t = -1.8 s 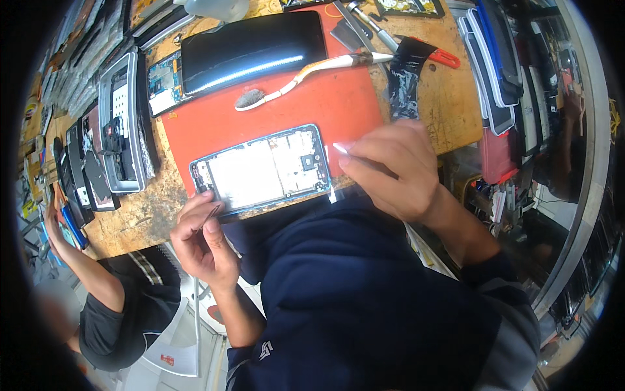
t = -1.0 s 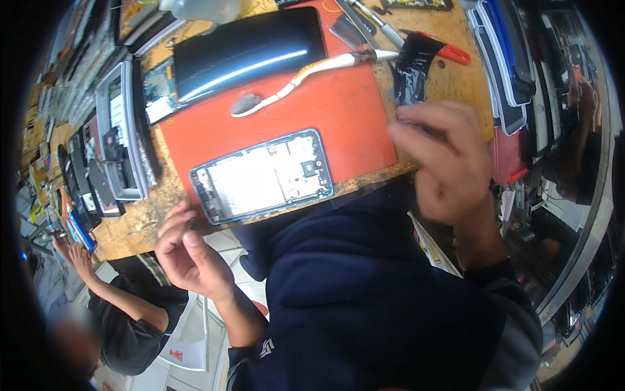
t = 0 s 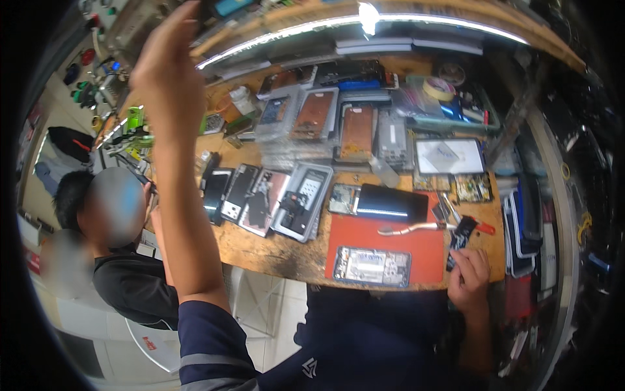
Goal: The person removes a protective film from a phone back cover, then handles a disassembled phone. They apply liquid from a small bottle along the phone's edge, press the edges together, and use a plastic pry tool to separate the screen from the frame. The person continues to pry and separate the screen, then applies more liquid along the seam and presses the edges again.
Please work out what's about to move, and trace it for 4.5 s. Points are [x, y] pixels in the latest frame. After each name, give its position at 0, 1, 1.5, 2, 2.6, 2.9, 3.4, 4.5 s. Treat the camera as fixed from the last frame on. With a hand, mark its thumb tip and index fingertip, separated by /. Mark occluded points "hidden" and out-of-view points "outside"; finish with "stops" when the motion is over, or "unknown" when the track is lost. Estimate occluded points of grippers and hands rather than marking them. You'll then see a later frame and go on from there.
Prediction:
disassembled phone with blue frame and black screen: [372, 267] [373, 251] [372, 250] [373, 248] [379, 236] [379, 229] [351, 227] [356, 218]
small squeeze bottle with needle tip: [385, 173] [385, 173] [385, 173] [385, 173] [385, 173] [385, 173] [384, 163] [418, 190]
small clear plastic pry card: hidden [406, 260] [406, 260] [402, 257] [411, 236] [414, 218] hidden hidden
left hand: [187, 35]/[194, 8] [369, 262]/[379, 241] [369, 257]/[379, 233] [373, 259]/[385, 225] [379, 254]/[379, 208] [392, 243]/[373, 206] [342, 223]/[344, 217] [348, 217]/[346, 207]
right hand: [459, 265]/[453, 251] [413, 264]/[415, 263] [410, 261]/[413, 263] [407, 262]/[409, 263] [415, 243]/[418, 248] [408, 227]/[409, 237] [380, 172]/[389, 151] [411, 187]/[418, 188]

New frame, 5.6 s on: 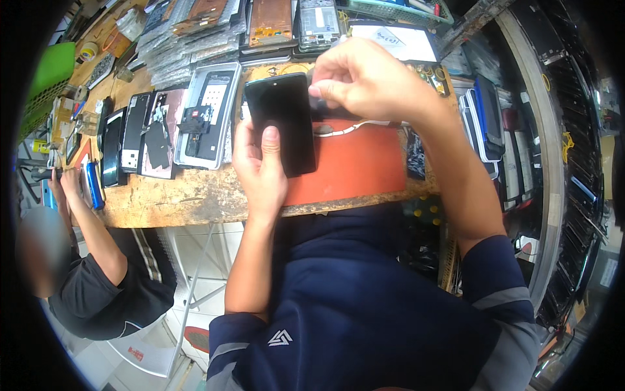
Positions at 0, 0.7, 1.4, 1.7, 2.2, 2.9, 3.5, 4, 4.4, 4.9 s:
disassembled phone with blue frame and black screen: [283, 125] [283, 121] [284, 120] [284, 121] [285, 121] [287, 123] [289, 124] [303, 121] [299, 121] [316, 121]
small clear plastic pry card: [313, 96] [313, 113] [316, 141] [317, 142] [320, 148] [320, 123] [319, 80] [325, 73] [323, 68] [338, 80]
left hand: [274, 123]/[269, 108] [273, 119]/[271, 105] [273, 118]/[271, 107] [274, 117]/[270, 105] [276, 117]/[269, 104] [279, 121]/[273, 107] [279, 123]/[275, 107] [291, 122]/[290, 109] [288, 119]/[285, 103] [302, 120]/[302, 103]
right hand: [315, 88]/[320, 90] [316, 119]/[320, 119] [323, 145]/[330, 147] [323, 149]/[334, 149] [326, 153]/[328, 155] [322, 132]/[324, 137] [321, 84]/[322, 86] [331, 74]/[336, 72] [324, 74]/[325, 74] [342, 83]/[347, 80]

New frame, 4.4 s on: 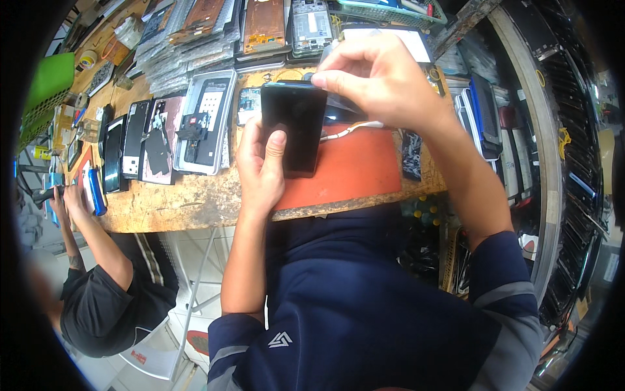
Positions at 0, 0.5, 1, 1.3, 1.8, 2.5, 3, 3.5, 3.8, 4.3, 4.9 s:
disassembled phone with blue frame and black screen: [294, 129] [310, 129] [317, 127] [322, 127] [301, 128] [288, 144] [292, 142] [306, 140] [311, 134] [313, 130] [315, 129]
black flexible plastic film strip: [411, 152] [411, 152] [411, 152] [411, 152] [411, 152] [340, 97] [318, 118] [344, 122] [343, 117] [351, 124] [351, 121]
small clear plastic pry card: [314, 76] [329, 88] [334, 82] [340, 89] hidden hidden hidden hidden hidden hidden hidden
left hand: [282, 128]/[280, 112] [296, 128]/[297, 111] [302, 128]/[300, 115] [309, 128]/[307, 112] [287, 130]/[287, 113] [274, 145]/[272, 122] [281, 143]/[278, 116] [289, 138]/[288, 119] [292, 134]/[288, 113] [293, 134]/[290, 113] [295, 134]/[295, 108]
right hand: [316, 83]/[317, 83] [334, 91]/[338, 88] [335, 80]/[332, 83] [346, 93]/[349, 90] [421, 28]/[407, 29] [369, 84]/[363, 77] [330, 107]/[324, 98] [318, 104]/[321, 92] [307, 98]/[310, 89] [309, 89]/[320, 93] [308, 79]/[318, 86]

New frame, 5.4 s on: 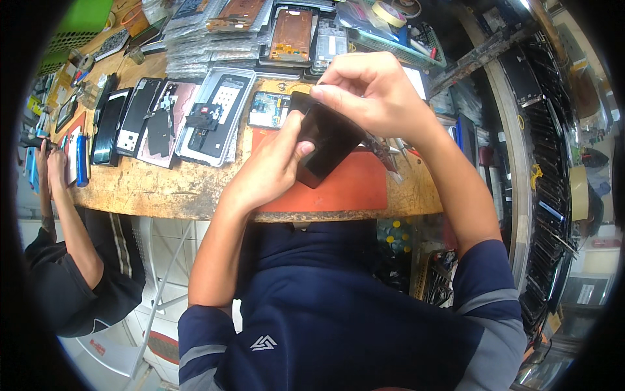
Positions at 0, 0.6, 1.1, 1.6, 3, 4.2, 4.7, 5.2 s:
disassembled phone with blue frame and black screen: [325, 143] [327, 143] [338, 151] [332, 150] [322, 155] stops
black flexible plastic film strip: [363, 135] [347, 110] [353, 110] [352, 121] [332, 128] [325, 130] stops
left hand: [307, 145]/[302, 115] [312, 123]/[304, 91] [308, 114]/[300, 121] [307, 120]/[297, 125] [289, 134]/[273, 143] [284, 148]/[278, 150] [281, 142]/[267, 152] [287, 155]/[280, 159]
right hand: [316, 94]/[323, 95] [299, 82]/[305, 89] [388, 101]/[390, 97] [420, 111]/[429, 101] [363, 145]/[366, 143] [362, 141]/[368, 136] [354, 152]/[360, 150] [355, 143]/[364, 139]

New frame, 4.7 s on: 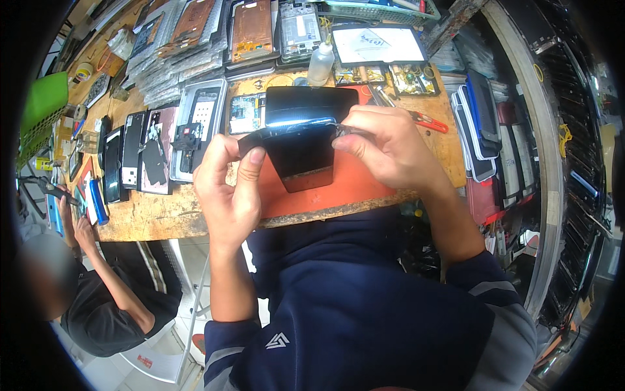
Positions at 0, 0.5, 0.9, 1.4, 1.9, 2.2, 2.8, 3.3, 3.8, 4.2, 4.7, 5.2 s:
disassembled phone with blue frame and black screen: [302, 154] [300, 152] [300, 151] [300, 152] [297, 152] [300, 151] [307, 184] [308, 208] [307, 210] [306, 206] [306, 207] [288, 204]
black flexible plastic film strip: [303, 127] [302, 124] [339, 141] [302, 167] [301, 170] [300, 170] [343, 191] [354, 209] [354, 212] [354, 207] [355, 207] [339, 210]
small squeeze bottle with needle tip: [321, 65] [321, 65] [321, 65] [321, 65] [321, 65] [321, 65] [321, 65] [321, 65] [321, 65] [333, 60] [474, 190] [443, 237]
left hand: [257, 148]/[247, 161] [270, 159]/[266, 164] [260, 156]/[249, 167] [273, 172]/[269, 180] [269, 167]/[258, 181] [274, 177]/[270, 186] [272, 196]/[279, 186] [273, 232]/[274, 230] [269, 235]/[272, 230] [269, 231]/[275, 223] [258, 237]/[264, 226] [246, 228]/[248, 219]
right hand: [338, 143]/[347, 138] [336, 133]/[349, 125] [337, 153]/[350, 151] [338, 149]/[348, 143] [335, 164]/[339, 156] [338, 154]/[349, 148] [346, 194]/[358, 188] [346, 222]/[357, 204] [320, 76]/[341, 45] [318, 69]/[336, 51] [449, 240]/[474, 152] [413, 276]/[439, 204]

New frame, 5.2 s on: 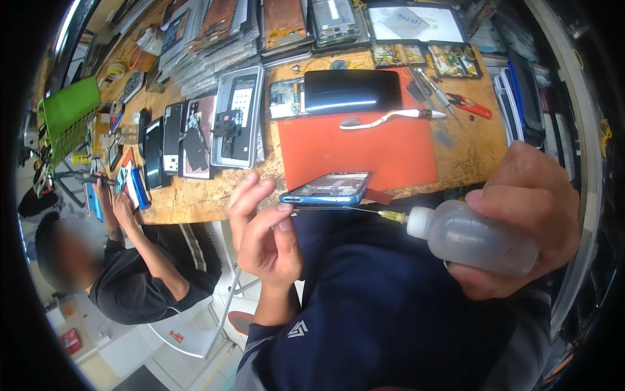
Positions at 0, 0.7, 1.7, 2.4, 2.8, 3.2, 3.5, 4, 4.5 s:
disassembled phone with blue frame and black screen: [327, 190] [321, 191] [333, 200] [343, 148] [337, 138] [337, 141] [341, 138] stops
black flexible plastic film strip: [378, 196] [371, 196] [383, 204] [388, 152] [380, 132] [354, 153] [384, 137] [344, 153] [347, 155]
small squeeze bottle with needle tip: [476, 238] [378, 276] [411, 278] [380, 35] [358, 49] stops
left hand: [285, 213]/[287, 204] [274, 208]/[282, 206] [283, 226]/[293, 223] [313, 147]/[301, 138] [316, 157]/[307, 131] [310, 151]/[303, 151] [312, 148]/[304, 155] [317, 161]/[310, 170] [314, 156]/[307, 161]
right hand: [443, 273]/[475, 200] [368, 287]/[387, 234] [392, 279]/[422, 253] [378, 51]/[383, 23] [375, 64]/[386, 42] [378, 147]/[389, 143] [381, 148]/[386, 141] [378, 144]/[390, 140] [378, 153]/[392, 152]

